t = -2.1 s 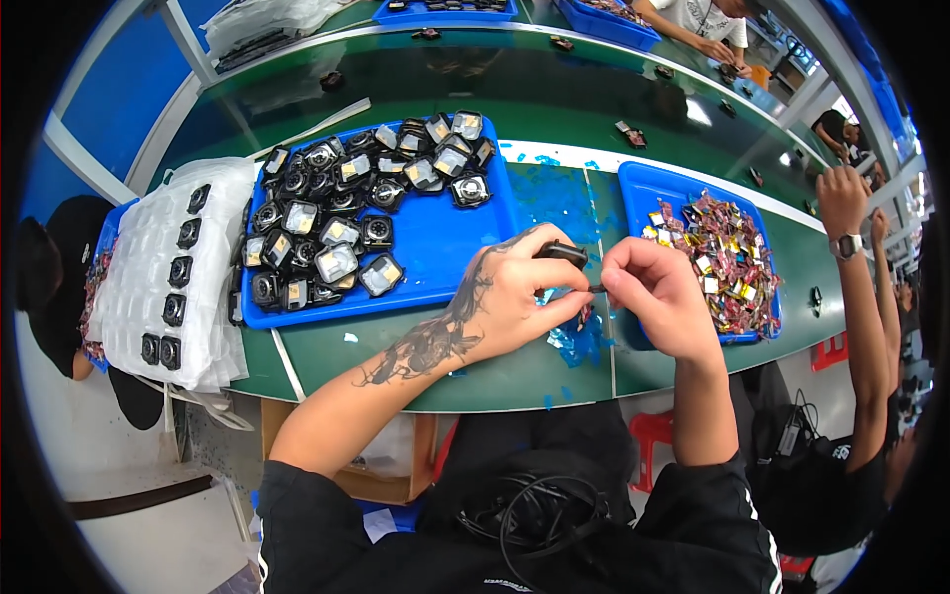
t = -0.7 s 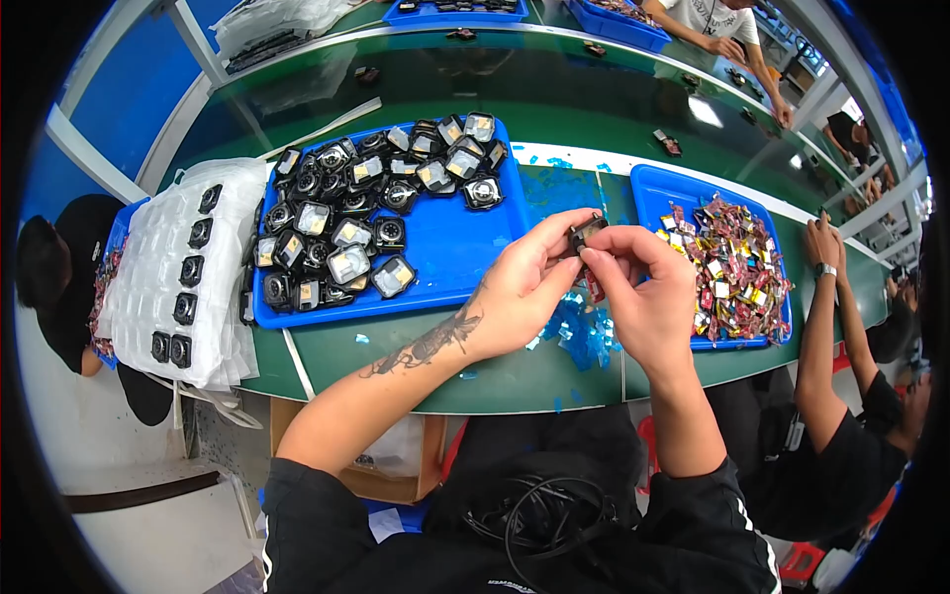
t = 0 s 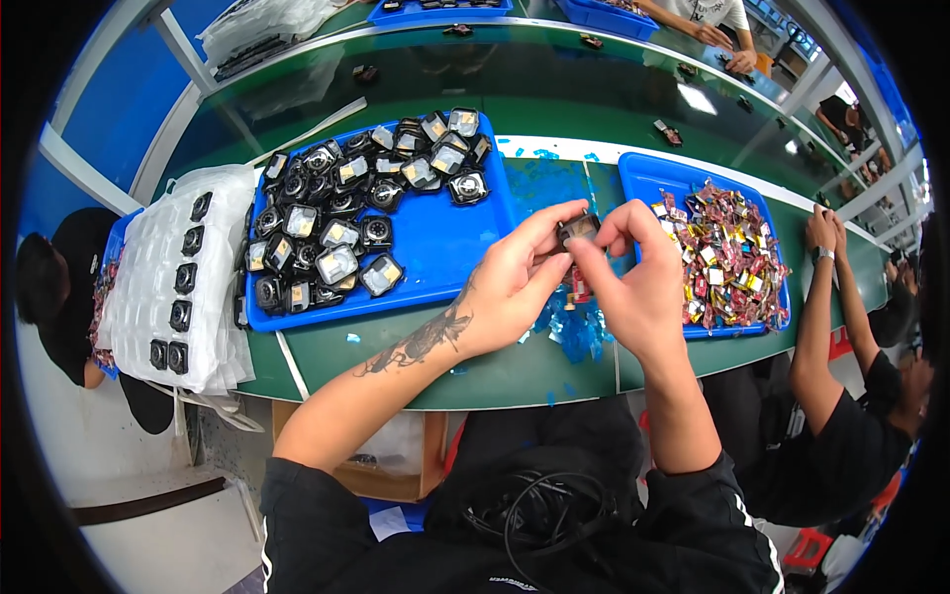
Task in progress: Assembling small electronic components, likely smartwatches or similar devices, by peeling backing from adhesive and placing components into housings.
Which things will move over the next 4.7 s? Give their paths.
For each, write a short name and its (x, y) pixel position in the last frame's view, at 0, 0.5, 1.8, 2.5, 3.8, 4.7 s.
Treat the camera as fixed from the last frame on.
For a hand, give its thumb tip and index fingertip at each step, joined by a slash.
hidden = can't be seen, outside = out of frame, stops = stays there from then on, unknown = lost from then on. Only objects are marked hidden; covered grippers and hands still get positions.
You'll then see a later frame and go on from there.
black smartwatch housing: (579, 230) (570, 230) (575, 253) (572, 122) (648, 121) (648, 121)
black smartwatch housing: (376, 232) (376, 232) (376, 232) hidden (524, 223) (546, 237)
red circuit board with battery: (577, 282) (586, 275) (573, 281) (563, 125) (635, 120) (635, 120)
red circuit board with battery: hidden hidden hidden hidden (693, 223) (592, 268)
left hand: (564, 258)/(581, 205) (559, 266)/(586, 250) (570, 275)/(588, 227) (405, 248)/(384, 213) (507, 203)/(522, 206) (584, 287)/(578, 270)
right hand: (587, 247)/(604, 241) (601, 272)/(599, 261) (581, 270)/(605, 240) (566, 127)/(585, 114) (686, 227)/(691, 212) (601, 268)/(597, 265)

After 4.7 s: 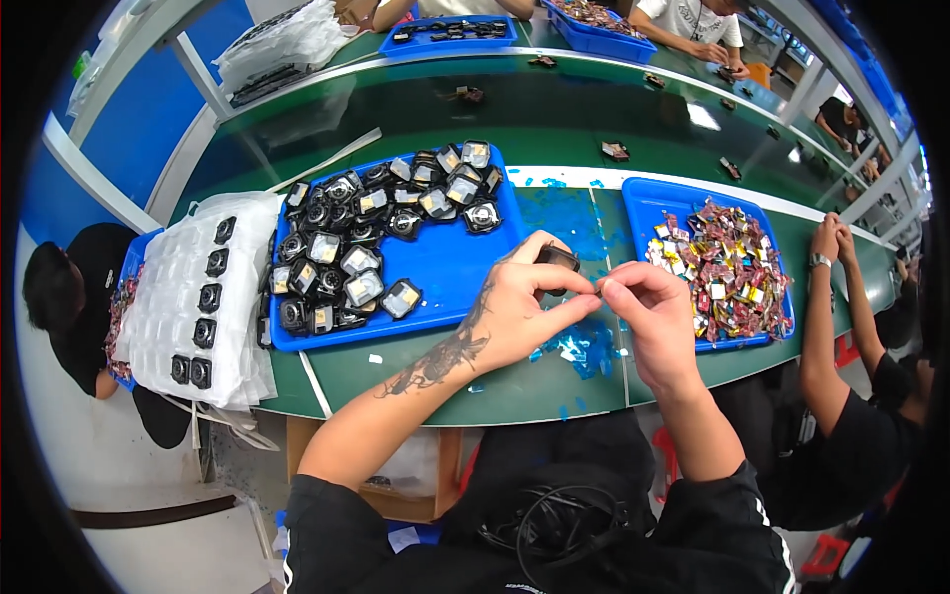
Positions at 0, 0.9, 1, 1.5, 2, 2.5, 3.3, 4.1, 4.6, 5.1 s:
black smartwatch housing: (557, 260) (574, 275) (576, 278) (550, 251) (569, 269) (581, 250) (586, 257) (584, 285) (590, 289) (598, 281)
red circuit board with battery: (600, 288) (612, 309) (609, 310) (592, 268) (609, 275) (586, 287) (584, 300) (600, 304) (596, 294) (597, 287)
left hand: (593, 306)/(587, 290) (592, 318)/(587, 303) (590, 319)/(587, 304) (578, 286)/(575, 280) (572, 277)/(586, 248) (575, 283)/(580, 221) (570, 279)/(578, 215) (584, 314)/(593, 302) (589, 313)/(603, 279) (588, 310)/(601, 267)
right hand: (608, 288)/(605, 284) (615, 291)/(608, 301) (608, 293)/(603, 307) (604, 285)/(600, 258) (608, 275)/(608, 263) (587, 275)/(590, 261) (603, 272)/(620, 269) (618, 297)/(616, 298) (600, 303)/(615, 278) (601, 299)/(622, 280)

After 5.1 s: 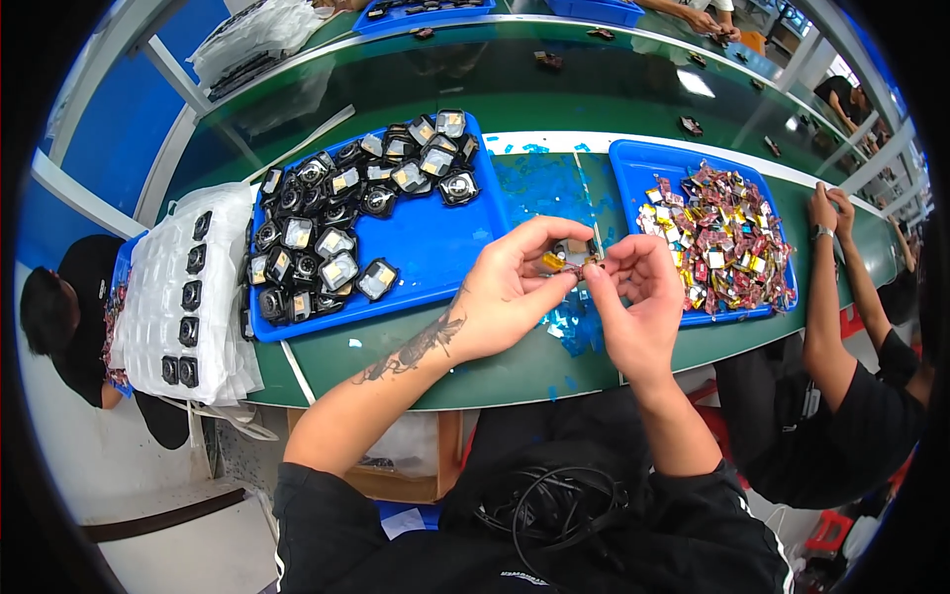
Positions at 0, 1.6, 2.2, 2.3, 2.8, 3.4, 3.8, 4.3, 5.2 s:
black smartwatch housing: (574, 255) (594, 96) stops
black smartwatch housing: (337, 272) (476, 203) (521, 212) (520, 211) (554, 254) (551, 244) (542, 242) (549, 242) (560, 235)
red circuit board with battery: (572, 263) (584, 92) stops
red circuit board with battery: hidden hidden (671, 216) (674, 199) (603, 304) (591, 274) (585, 266) (594, 258) (567, 275)
left hand: (573, 284)/(585, 237) (482, 204)/(480, 180) (528, 221)/(523, 176) (531, 231)/(534, 176) (586, 304)/(594, 284) (589, 290)/(587, 277) (579, 271)/(583, 266) (556, 256)/(580, 216) (557, 269)/(567, 206)
right hand: (587, 272)/(609, 250) (643, 173)/(643, 167) (664, 225)/(670, 213) (675, 199)/(684, 197) (595, 267)/(580, 252) (595, 260)/(609, 256) (622, 252)/(620, 241) (621, 252)/(622, 238) (572, 249)/(573, 241)

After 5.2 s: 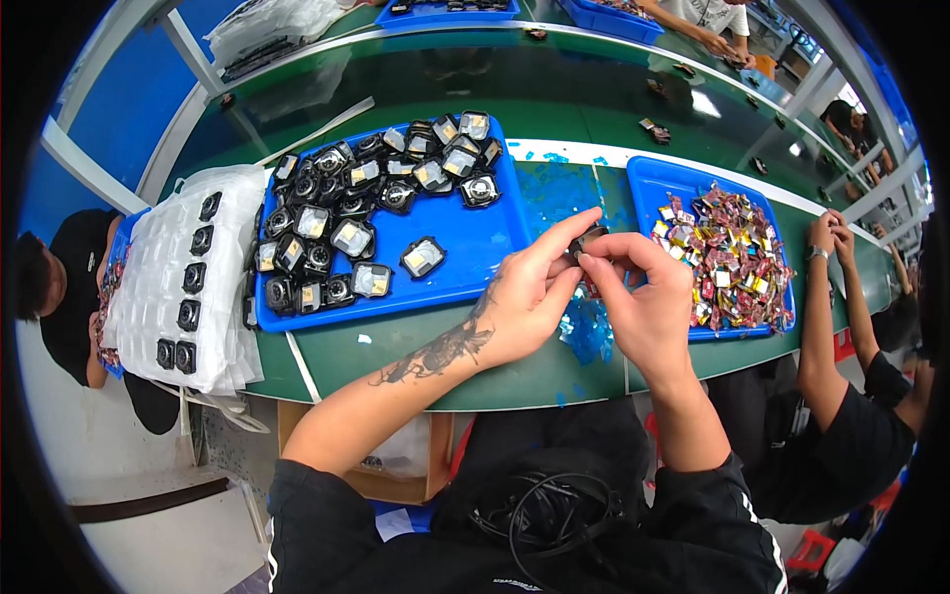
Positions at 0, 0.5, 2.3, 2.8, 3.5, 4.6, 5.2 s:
black smartwatch housing: (586, 244) (588, 237) (602, 265) (586, 143) (647, 126) stops
black smartwatch housing: (423, 257) (423, 257) (423, 257) (423, 257) (513, 232) (577, 265) (570, 258)
red circuit board with battery: (589, 282) (588, 282) (605, 281) (574, 141) (638, 119) stops
red circuit board with battery: hidden hidden hidden hidden hidden (609, 291) (587, 282)
left hand: (574, 276)/(588, 216) (577, 264)/(588, 201) (585, 288)/(603, 251) (443, 235)/(416, 208) (519, 210)/(513, 188) (581, 302)/(613, 276) (568, 280)/(585, 268)
right hand: (591, 258)/(594, 250) (600, 249)/(625, 227) (602, 283)/(627, 249) (589, 157)/(598, 134) (537, 239)/(534, 241) (589, 248)/(584, 242) (583, 239)/(580, 239)

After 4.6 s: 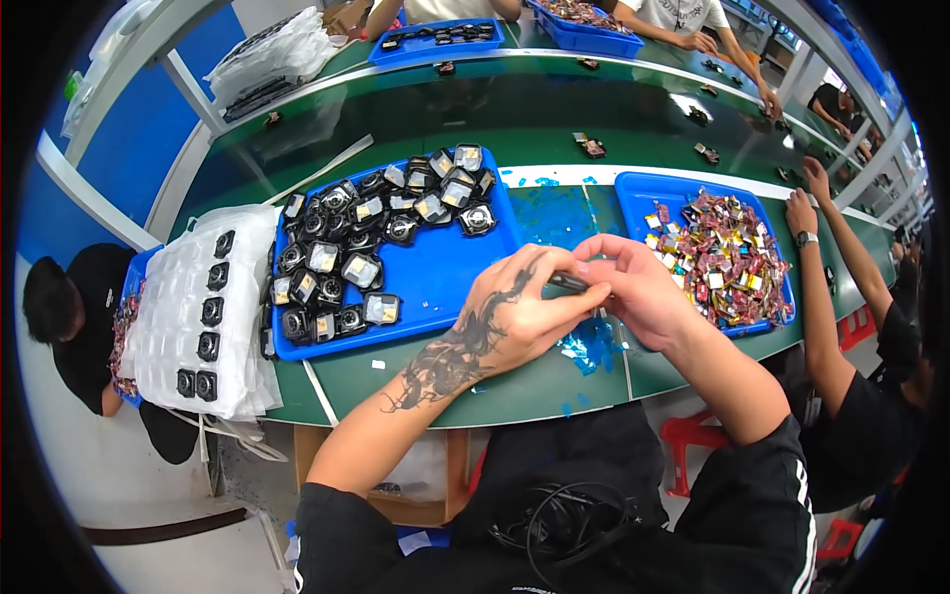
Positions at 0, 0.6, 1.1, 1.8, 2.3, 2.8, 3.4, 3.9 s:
black smartwatch housing: (567, 282) (560, 277) (532, 253) (534, 256) (551, 245) (560, 250) (566, 253) (584, 268)
red circuit board with battery: (601, 304) (580, 298) (568, 307) (570, 296) (563, 293) (567, 290) (574, 290) (594, 305)
left hand: (575, 317)/(601, 289) (562, 297)/(576, 284) (568, 299)/(562, 285) (570, 294)/(563, 281) (549, 268)/(541, 204) (559, 277)/(564, 228) (560, 279)/(570, 235) (566, 283)/(584, 244)
right hand: (579, 265)/(574, 260) (573, 258)/(571, 258) (583, 276)/(585, 278) (580, 287)/(576, 275) (579, 265)/(575, 253) (569, 267)/(570, 256) (575, 271)/(575, 262) (600, 245)/(598, 221)

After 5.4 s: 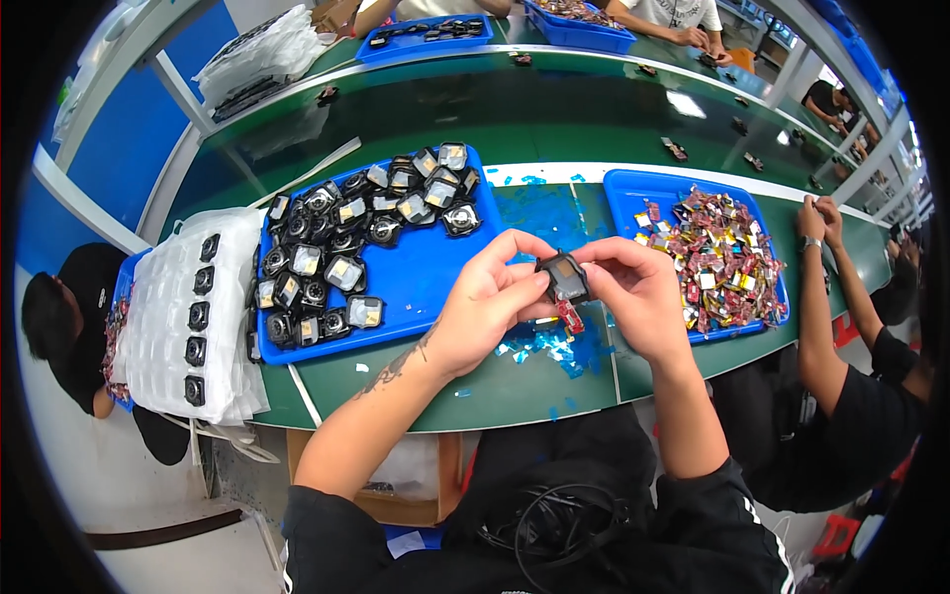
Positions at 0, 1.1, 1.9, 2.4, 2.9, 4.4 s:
black smartwatch housing: (564, 278) (565, 271) (558, 294) (570, 272) (557, 276) (584, 143)
black smartwatch housing: (365, 312) (365, 312) (365, 312) (365, 312) (365, 312) (519, 246)
red circuit board with battery: (570, 316) (580, 299) (574, 310) (572, 300) (556, 301) (574, 145)
left hand: (541, 274)/(551, 257) (556, 302)/(577, 280) (563, 314)/(569, 302) (560, 305)/(577, 274) (561, 297)/(567, 238) (525, 251)/(521, 206)
right hand: (582, 268)/(570, 253) (596, 286)/(589, 285) (589, 295)/(596, 275) (584, 295)/(607, 281) (571, 289)/(587, 250) (655, 237)/(659, 225)

